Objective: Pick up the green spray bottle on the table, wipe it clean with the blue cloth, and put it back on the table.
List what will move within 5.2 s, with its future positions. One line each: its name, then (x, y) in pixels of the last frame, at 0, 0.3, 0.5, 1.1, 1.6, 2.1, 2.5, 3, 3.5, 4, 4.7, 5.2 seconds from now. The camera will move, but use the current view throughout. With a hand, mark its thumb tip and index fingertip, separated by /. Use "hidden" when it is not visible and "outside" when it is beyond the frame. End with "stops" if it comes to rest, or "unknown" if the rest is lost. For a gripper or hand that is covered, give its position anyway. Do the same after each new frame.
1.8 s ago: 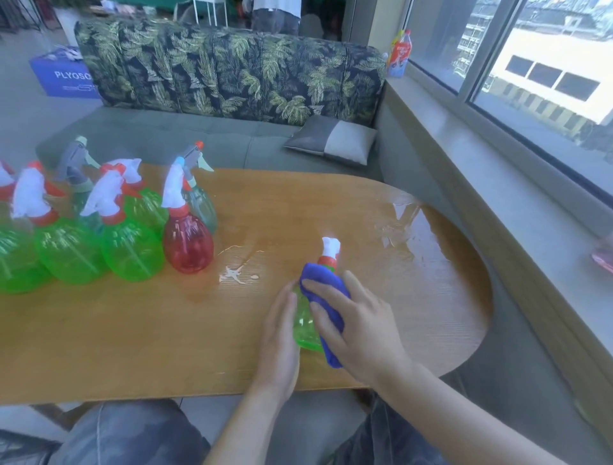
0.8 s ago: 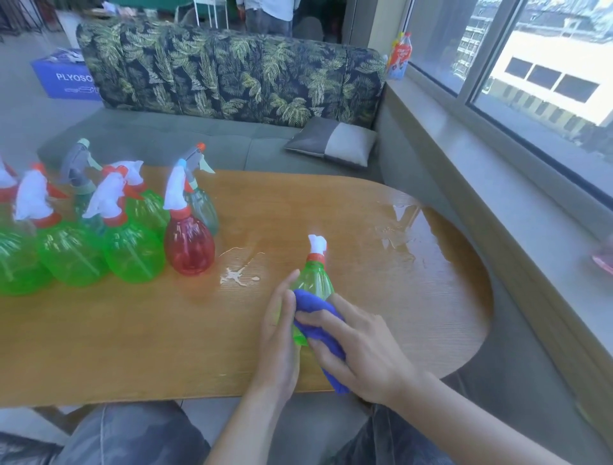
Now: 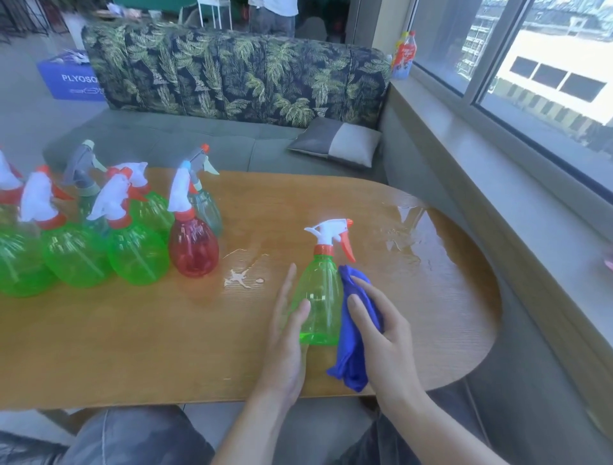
green spray bottle: (320, 295) (320, 298) (319, 303) (319, 299) (312, 296) (317, 309) (319, 295) (316, 302) (320, 298) (321, 291) (316, 291) (311, 303)
blue cloth: (351, 331) (358, 285) (337, 282) (321, 341) (322, 314) (339, 291) (324, 329) (358, 330) (346, 280) (327, 313) (313, 323) (332, 292)
left hand: (314, 298)/(300, 261) (305, 289)/(302, 262) (311, 293)/(305, 264) (304, 293)/(305, 267) (301, 287)/(301, 270) (308, 293)/(308, 269) (301, 289)/(306, 268) (320, 305)/(297, 265) (319, 299)/(309, 265) (309, 297)/(308, 272) (304, 289)/(302, 268) (304, 298)/(309, 272)
right hand: (353, 298)/(347, 278) (357, 279)/(344, 259) (328, 270)/(323, 251) (321, 348)/(307, 334) (314, 309)/(305, 292) (331, 278)/(322, 263) (318, 338)/(305, 317) (352, 314)/(349, 291) (347, 285)/(337, 263) (327, 326)/(312, 305) (316, 336)/(299, 319) (325, 287)/(316, 268)

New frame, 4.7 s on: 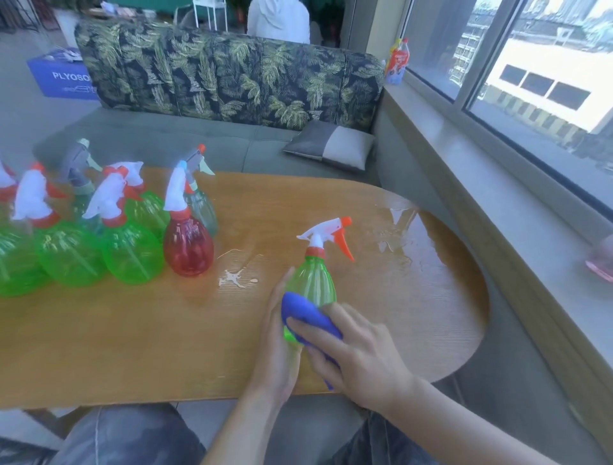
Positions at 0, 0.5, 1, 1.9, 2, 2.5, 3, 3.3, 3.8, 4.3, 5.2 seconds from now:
green spray bottle: (311, 290) (306, 301) (312, 299) (322, 302) (318, 304) (318, 301) (321, 293) (326, 307) (320, 297) stops
blue cloth: (308, 320) (327, 290) (340, 330) (351, 292) (340, 293) (353, 301) (321, 334) (353, 298) (323, 346) (358, 340) (321, 337)
left hand: (299, 287)/(297, 266) (299, 296)/(304, 271) (303, 288)/(301, 270) (308, 295)/(314, 268) (303, 292)/(311, 268) (303, 291)/(308, 266) (298, 291)/(309, 267) (310, 293)/(317, 268) (299, 288)/(306, 270) (321, 304)/(310, 265) (300, 292)/(310, 268)
right hand: (311, 332)/(294, 316) (321, 285)/(311, 267) (338, 329)/(322, 307) (346, 276)/(337, 251) (337, 283)/(325, 260) (349, 298)/(334, 273) (322, 343)/(305, 328) (345, 277)/(333, 256) (325, 353)/(309, 337) (359, 311)/(354, 290) (318, 346)/(303, 330)

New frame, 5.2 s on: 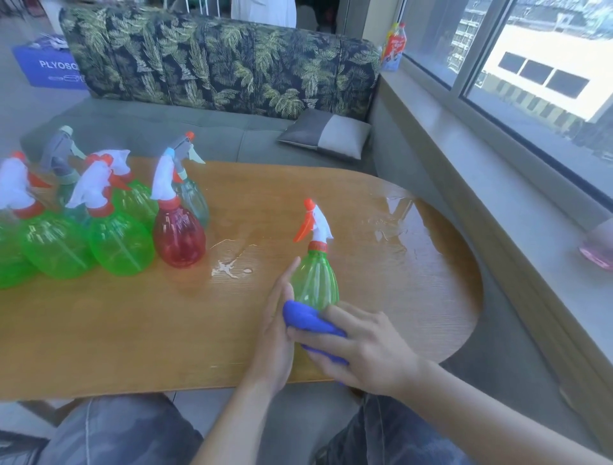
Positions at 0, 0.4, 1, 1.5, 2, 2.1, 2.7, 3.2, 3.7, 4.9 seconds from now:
green spray bottle: (316, 285) (310, 293) (316, 295) (316, 287) (312, 287) (316, 287) (308, 293) (306, 291) (315, 296) (317, 301)
blue cloth: (312, 326) (332, 283) (339, 280) (313, 333) (344, 325) (347, 326) (337, 294) (348, 306) (354, 250) (317, 243)
left hand: (291, 281)/(302, 258) (297, 280)/(304, 257) (299, 280)/(307, 257) (290, 278)/(304, 260) (330, 307)/(303, 258) (321, 298)/(301, 258) (296, 289)/(304, 260) (310, 287)/(298, 261) (331, 316)/(308, 265) (335, 321)/(314, 270)
right hand: (309, 335)/(294, 320) (324, 276)/(312, 257) (331, 264)/(320, 247) (310, 344)/(293, 330) (343, 295)/(339, 278) (347, 295)/(344, 278) (332, 279)/(322, 259) (339, 310)/(326, 293) (341, 240)/(336, 232) (315, 251)/(310, 243)

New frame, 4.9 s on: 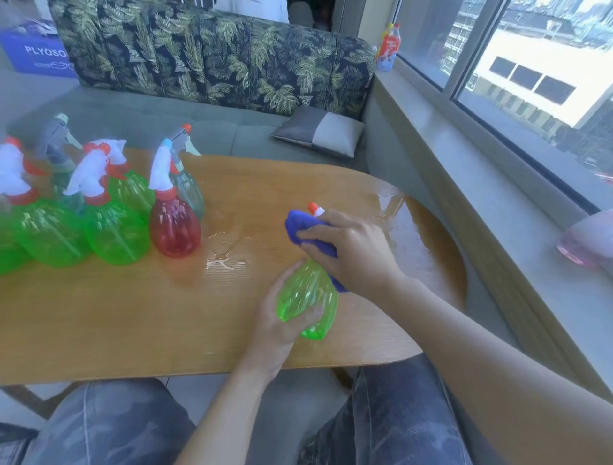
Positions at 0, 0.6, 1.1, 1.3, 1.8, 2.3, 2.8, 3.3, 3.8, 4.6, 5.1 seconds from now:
green spray bottle: (309, 290) (312, 288) (309, 284) (315, 289) (313, 287) (309, 286) (300, 273) (309, 270) (308, 271) (299, 273) (302, 275)
blue cloth: (310, 235) (340, 218) (379, 244) (351, 231) (346, 219) (343, 216) (332, 315) (338, 315) (337, 317) (338, 282) (329, 225)
left hand: (327, 308)/(307, 261) (326, 307)/(308, 258) (322, 304)/(302, 256) (327, 307)/(309, 259) (330, 308)/(308, 261) (325, 308)/(305, 261) (296, 283)/(281, 252) (316, 287)/(291, 249) (309, 288)/(290, 248) (328, 294)/(292, 247) (324, 298)/(291, 248)
right hand: (308, 242)/(304, 235) (329, 208)/(324, 201) (351, 225)/(348, 230) (334, 208)/(326, 201) (338, 217)/(329, 209) (337, 213)/(330, 204) (332, 290)/(327, 276) (337, 294)/(336, 276) (336, 293)/(333, 277) (332, 276)/(327, 259) (323, 221)/(318, 209)

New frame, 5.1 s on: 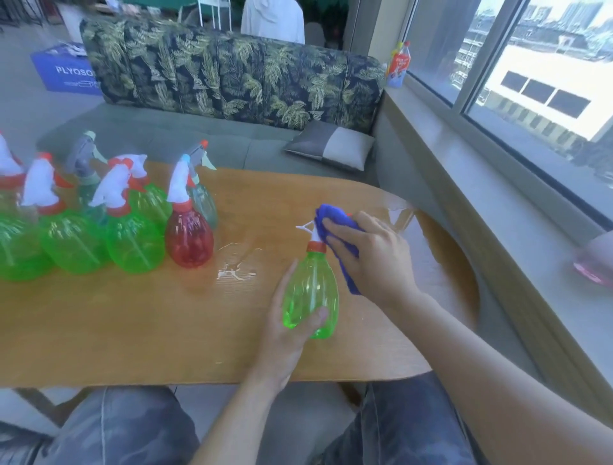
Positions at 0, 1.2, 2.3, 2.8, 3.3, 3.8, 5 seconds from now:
green spray bottle: (311, 287) (309, 285) (312, 286) (309, 281) (289, 17) hidden hidden
blue cloth: (338, 238) (348, 244) (375, 230) (376, 223) outside hidden hidden
left hand: (333, 311)/(301, 260) (329, 307)/(298, 258) (329, 307)/(298, 258) (326, 302)/(295, 255) outside unknown
right hand: (333, 234)/(327, 222) (342, 241)/(336, 230) (366, 223)/(362, 211) (366, 216)/(359, 203) (347, 54)/(333, 26) unknown

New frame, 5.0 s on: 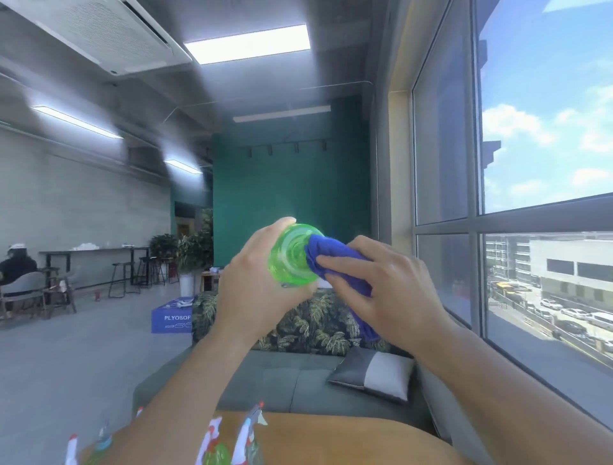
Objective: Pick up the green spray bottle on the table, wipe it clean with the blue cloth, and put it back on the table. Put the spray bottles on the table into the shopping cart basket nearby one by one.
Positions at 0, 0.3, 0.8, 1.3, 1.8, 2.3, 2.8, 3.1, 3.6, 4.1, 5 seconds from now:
green spray bottle: (295, 255) (303, 257) (297, 276) (307, 311) (304, 414) outside outside outside stops
blue cloth: (338, 267) (317, 263) (323, 279) (351, 324) (341, 457) outside outside outside outside outside hidden
left hand: (322, 280)/(295, 218) (325, 286)/(307, 224) (318, 304)/(304, 243) (321, 338)/(307, 283) (299, 424)/(313, 412) outside outside outside outside/(244, 426) (225, 439)/(214, 411) (86, 417)/(79, 398)
right hand: (332, 268)/(319, 259) (310, 266)/(298, 255) (314, 283)/(304, 272) (339, 298)/(333, 287) (332, 421)/(325, 430) outside outside outside outside/(280, 434) (244, 432)/(248, 413) (125, 418)/(129, 400)

